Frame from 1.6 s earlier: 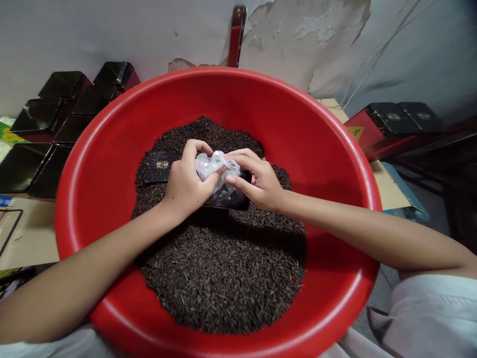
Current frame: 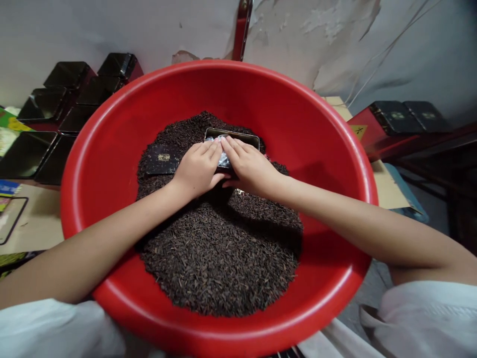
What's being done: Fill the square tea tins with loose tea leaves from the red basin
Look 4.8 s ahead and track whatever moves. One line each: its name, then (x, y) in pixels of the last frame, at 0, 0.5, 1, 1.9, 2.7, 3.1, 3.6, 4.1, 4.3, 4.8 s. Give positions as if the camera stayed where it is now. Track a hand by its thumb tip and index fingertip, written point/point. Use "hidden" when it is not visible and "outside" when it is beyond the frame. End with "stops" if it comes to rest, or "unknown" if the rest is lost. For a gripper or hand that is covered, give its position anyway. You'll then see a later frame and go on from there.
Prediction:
red square tea tin: (232, 159) (224, 160) (225, 163) (225, 169) (225, 171) (222, 175) (221, 177) (228, 176) (229, 175) (227, 168)
black tin lid with gold lettering: (162, 159) (163, 158) (157, 137) (222, 156) (225, 152) (221, 162) (220, 166) (228, 163) (228, 165) (225, 154)
left hand: (223, 176)/(225, 147) (180, 156)/(166, 144) (181, 148)/(157, 131) (214, 194)/(229, 146) (212, 142)/(204, 142) (213, 145)/(206, 144) (204, 136)/(203, 152) (233, 163)/(221, 138) (222, 199)/(227, 142) (217, 181)/(223, 137)
right hand: (225, 184)/(216, 143) (217, 170)/(224, 134) unknown

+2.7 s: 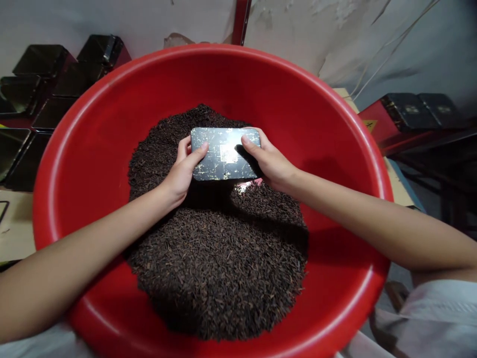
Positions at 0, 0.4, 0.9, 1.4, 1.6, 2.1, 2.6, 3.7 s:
black tin lid with gold lettering: (226, 153) (221, 165) (220, 170) (230, 167) (230, 169) (226, 155) (222, 156) hidden
left hand: (211, 141)/(201, 140) (211, 144)/(203, 142) (201, 134)/(200, 152) (234, 166)/(221, 135) (222, 205)/(227, 140) (216, 183)/(222, 134) (216, 184)/(223, 132) unknown
right hand: (239, 134)/(240, 134) (246, 133)/(236, 146) (234, 149)/(237, 149) (234, 147)/(236, 139) (228, 189)/(226, 129) (222, 180)/(214, 152) (222, 200)/(214, 151) outside

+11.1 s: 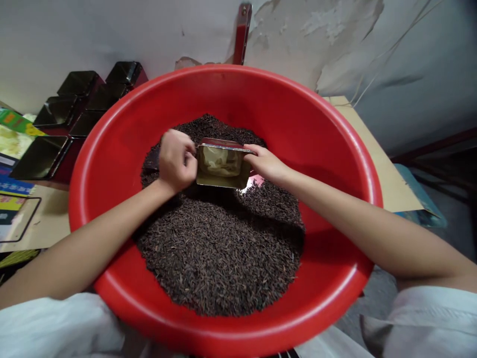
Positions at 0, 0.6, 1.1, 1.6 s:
clear plastic liner bag: (221, 159) (220, 164) (217, 170) (214, 163)
left hand: (192, 159)/(200, 158) (219, 176)/(219, 177) (212, 150)/(211, 155) (201, 154)/(196, 155)
right hand: (243, 159)/(233, 155) (227, 166)/(229, 152) (236, 155)/(234, 150) (234, 151)/(245, 136)

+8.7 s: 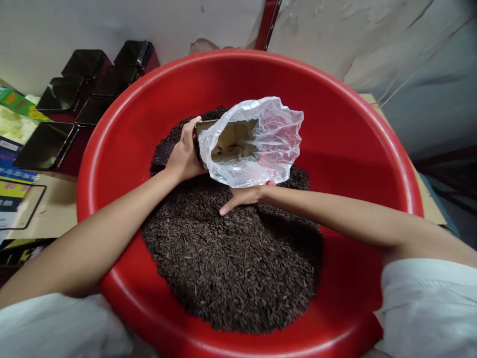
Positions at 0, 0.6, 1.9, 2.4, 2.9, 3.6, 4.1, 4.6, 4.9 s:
red square tea tin: (222, 147) (232, 157) (219, 154) (219, 143) (220, 131) (198, 96) (215, 118) (221, 121) (226, 132)
clear plastic liner bag: (251, 141) (255, 162) (246, 143) (247, 125) (247, 103) (209, 37) (245, 65) (241, 70) (246, 93)
handful of dark tea leaves: hidden (250, 228) (244, 157) hidden hidden hidden hidden hidden hidden
handful of dark tea leaves: hidden hidden hidden hidden hidden hidden hidden (238, 227) (236, 239)
left hand: (214, 156)/(200, 119) (216, 164)/(210, 129) (220, 166)/(209, 125) unknown
right hand: (217, 217)/(206, 196) (249, 261)/(243, 239) (246, 162)/(233, 145) (242, 290)/(229, 247) (227, 167)/(237, 156) (226, 123)/(235, 122) (229, 199)/(223, 185) (244, 255)/(228, 225) (237, 271)/(228, 242)

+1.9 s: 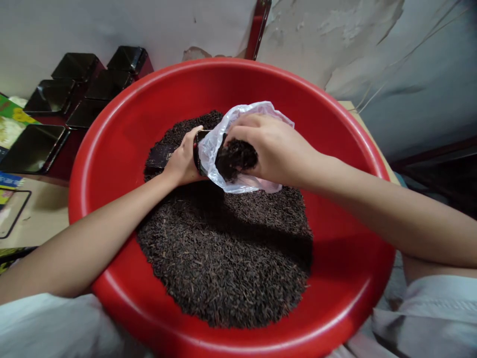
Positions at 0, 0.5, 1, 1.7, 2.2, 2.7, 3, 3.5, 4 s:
red square tea tin: (212, 156) (213, 146) (213, 134) (192, 101) (208, 121) (214, 125) (219, 135) (228, 159) (222, 162)
clear plastic liner bag: (238, 145) (238, 128) (238, 108) (201, 48) (235, 74) (232, 78) (237, 99) (255, 158) (232, 161)
handful of dark tea leaves: hidden hidden hidden hidden hidden (232, 226) (231, 236) (281, 248) (293, 170)
right hand: (239, 162)/(226, 147) (237, 283)/(224, 244) (221, 169)/(231, 158) (219, 126)/(228, 126) (223, 199)/(217, 187) (239, 253)/(223, 224) (232, 266)/(223, 240) (314, 315)/(251, 259) (282, 154)/(266, 168)

